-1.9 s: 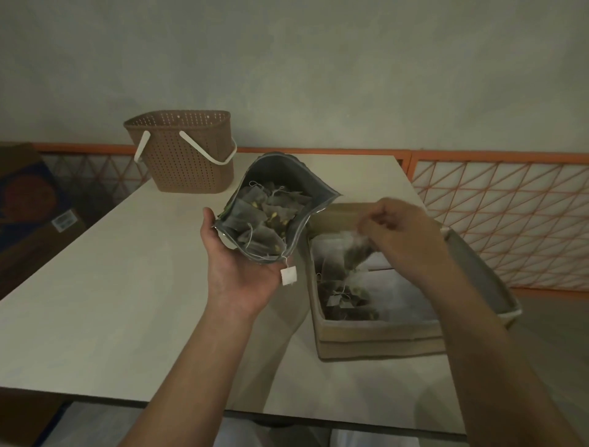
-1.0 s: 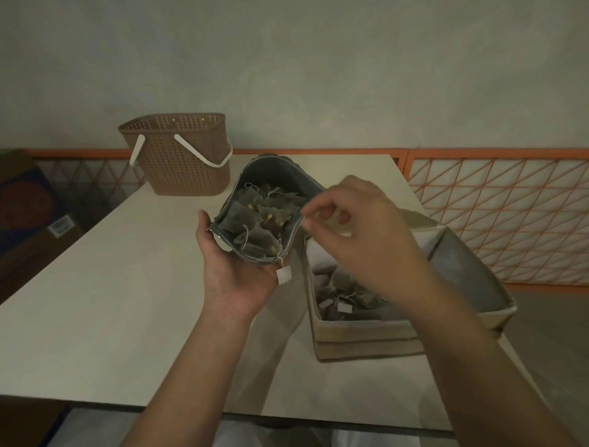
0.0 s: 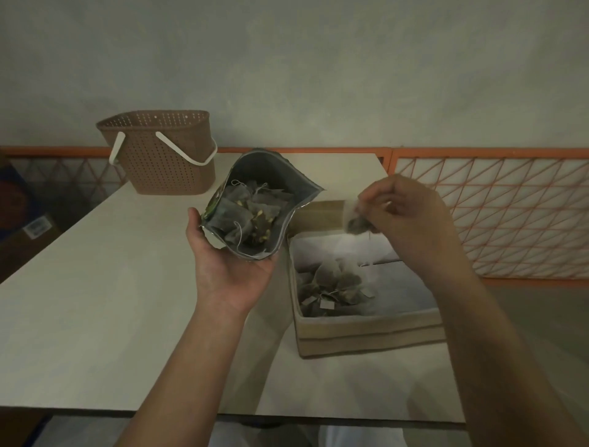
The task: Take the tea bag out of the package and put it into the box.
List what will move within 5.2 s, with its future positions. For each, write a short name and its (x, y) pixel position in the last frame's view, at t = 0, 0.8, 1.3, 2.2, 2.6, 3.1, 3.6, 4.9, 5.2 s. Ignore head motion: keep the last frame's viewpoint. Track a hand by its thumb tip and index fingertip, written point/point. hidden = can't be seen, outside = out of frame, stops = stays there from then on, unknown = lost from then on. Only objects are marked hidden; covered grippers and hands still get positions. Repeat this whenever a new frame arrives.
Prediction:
tangled pair of mesh tea bags: hidden hidden (244, 228) (328, 178) (350, 270) (352, 275) hidden hidden hidden
mesh tea bag: hidden hidden hidden hidden hidden hidden hidden (324, 173) (340, 232)
right hand: (361, 206)/(359, 199) (271, 223)/(266, 213) (236, 220)/(227, 214) (345, 148)/(341, 143) (356, 240)/(336, 237) (356, 262)/(341, 261) (320, 256)/(317, 250) (306, 180)/(322, 151) (324, 225)/(334, 218)

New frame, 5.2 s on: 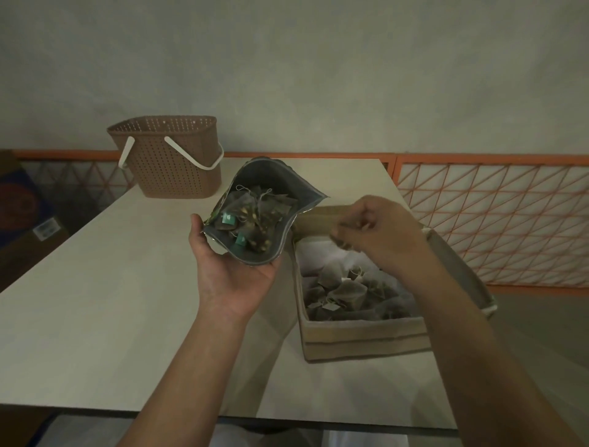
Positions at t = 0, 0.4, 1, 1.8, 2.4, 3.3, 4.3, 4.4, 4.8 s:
mesh tea bag: (347, 237) (316, 272) hidden hidden hidden hidden hidden hidden hidden
mesh tea bag: hidden hidden (249, 208) (265, 204) (357, 242) hidden hidden hidden hidden
mesh tea bag with green tag: hidden hidden hidden hidden hidden hidden (288, 197) (303, 173) (403, 107)
right hand: (331, 230)/(341, 223) (314, 273)/(312, 258) (243, 214)/(236, 191) (257, 206)/(260, 196) (350, 247)/(364, 252) (251, 215)/(242, 204) (275, 195)/(282, 195) (298, 163)/(301, 165) (422, 94)/(408, 92)

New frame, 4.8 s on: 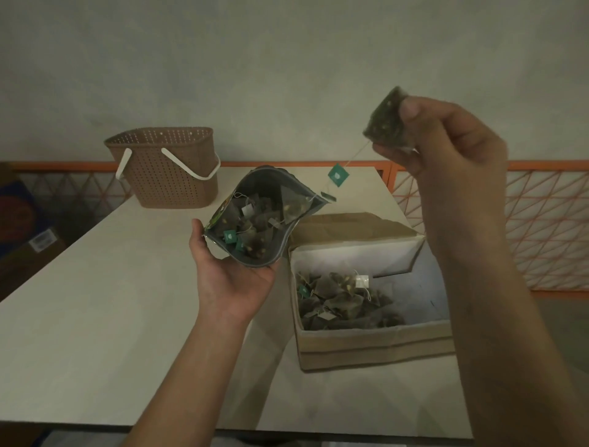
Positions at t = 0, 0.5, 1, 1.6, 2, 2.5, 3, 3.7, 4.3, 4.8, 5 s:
foil tea pouch: (260, 217) (261, 216) (258, 215) (258, 216) (258, 215) (259, 215) (254, 221) (253, 227) (255, 222) stops
mesh tea bag with green tag: (389, 122) (362, 248) (337, 246) (362, 234) (388, 284) hidden hidden hidden hidden hidden hidden
pale mesh tea bag with green tag: (294, 205) (286, 214) (270, 226) (294, 217) (360, 265) hidden hidden hidden hidden hidden hidden
bunch of mesh tea bags with green tags: hidden hidden hidden hidden hidden hidden hidden hidden (276, 222) (277, 211) (295, 200)
right hand: (407, 109)/(393, 107) (340, 255)/(337, 247) (306, 239)/(310, 228) (347, 176)/(344, 179) (365, 236)/(362, 244) (355, 291)/(351, 292) (276, 227)/(265, 219) (254, 250)/(250, 237) (282, 207)/(277, 208) (288, 190)/(282, 179) (311, 179)/(305, 168)

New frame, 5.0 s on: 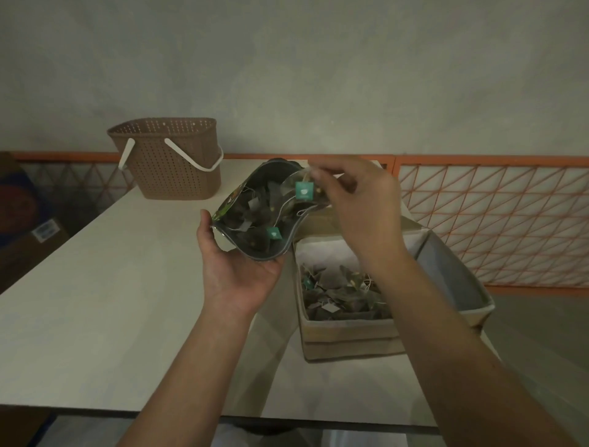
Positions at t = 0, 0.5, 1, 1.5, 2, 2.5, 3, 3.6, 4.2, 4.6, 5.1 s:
bunch of mesh tea bags with green tags: (302, 191) (349, 223) (346, 273) (372, 271) (355, 294) hidden hidden hidden hidden hidden hidden
mesh tea bag: hidden hidden hidden hidden hidden hidden hidden hidden (319, 214) (336, 280) hidden
right hand: (318, 169)/(313, 158) (379, 205)/(367, 198) (358, 254)/(345, 261) (374, 277)/(353, 270) (362, 299)/(339, 282) (353, 257)/(353, 255) (283, 212)/(283, 213) (254, 247)/(260, 239) (327, 216)/(318, 196) (333, 273)/(332, 258) (318, 205)/(311, 201)

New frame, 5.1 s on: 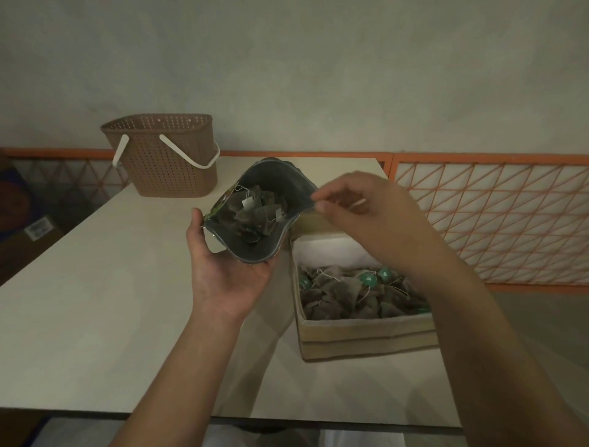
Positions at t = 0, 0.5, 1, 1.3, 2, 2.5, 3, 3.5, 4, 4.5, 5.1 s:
mesh tea bag with white tag: hidden hidden (272, 223) (325, 190) (352, 296) (350, 304) stops
mesh tea bag with white tag: hidden hidden hidden hidden hidden hidden hidden (278, 234) (368, 201) (371, 268) hidden
right hand: (315, 202)/(308, 199) (253, 231)/(252, 220) (268, 242)/(266, 226) (302, 203)/(315, 186) (340, 306)/(330, 293) (257, 217)/(246, 205) (255, 242)/(252, 236) (278, 238)/(286, 227) (365, 195)/(369, 187) (355, 271)/(354, 259) (264, 214)/(248, 197)

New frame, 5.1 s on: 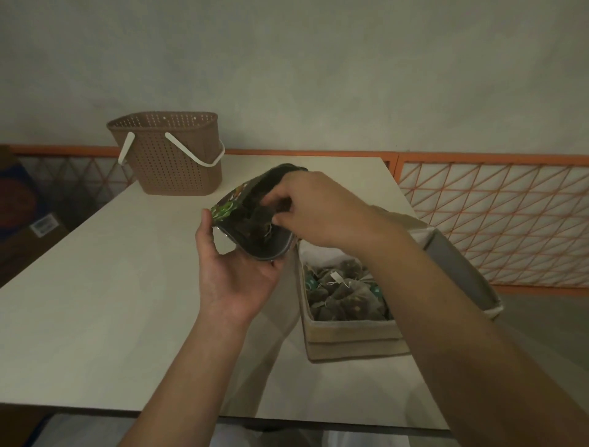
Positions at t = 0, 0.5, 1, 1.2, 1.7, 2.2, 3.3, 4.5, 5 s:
foil tea pouch: (259, 212) (262, 210) (263, 213) (266, 211) (271, 210) (276, 208) (272, 212) (273, 207) (275, 205)
mesh tea bag: hidden hidden (290, 222) (316, 195) (382, 241) (387, 275) hidden hidden hidden
mesh tea bag: hidden hidden hidden hidden hidden hidden hidden (346, 192) (399, 244)
right hand: (271, 213)/(256, 196) (270, 230)/(256, 208) (283, 230)/(287, 222) (305, 205)/(313, 191) (372, 245)/(366, 234) (377, 285)/(368, 269) (269, 232)/(261, 220) (325, 202)/(332, 179) (393, 240)/(388, 226)

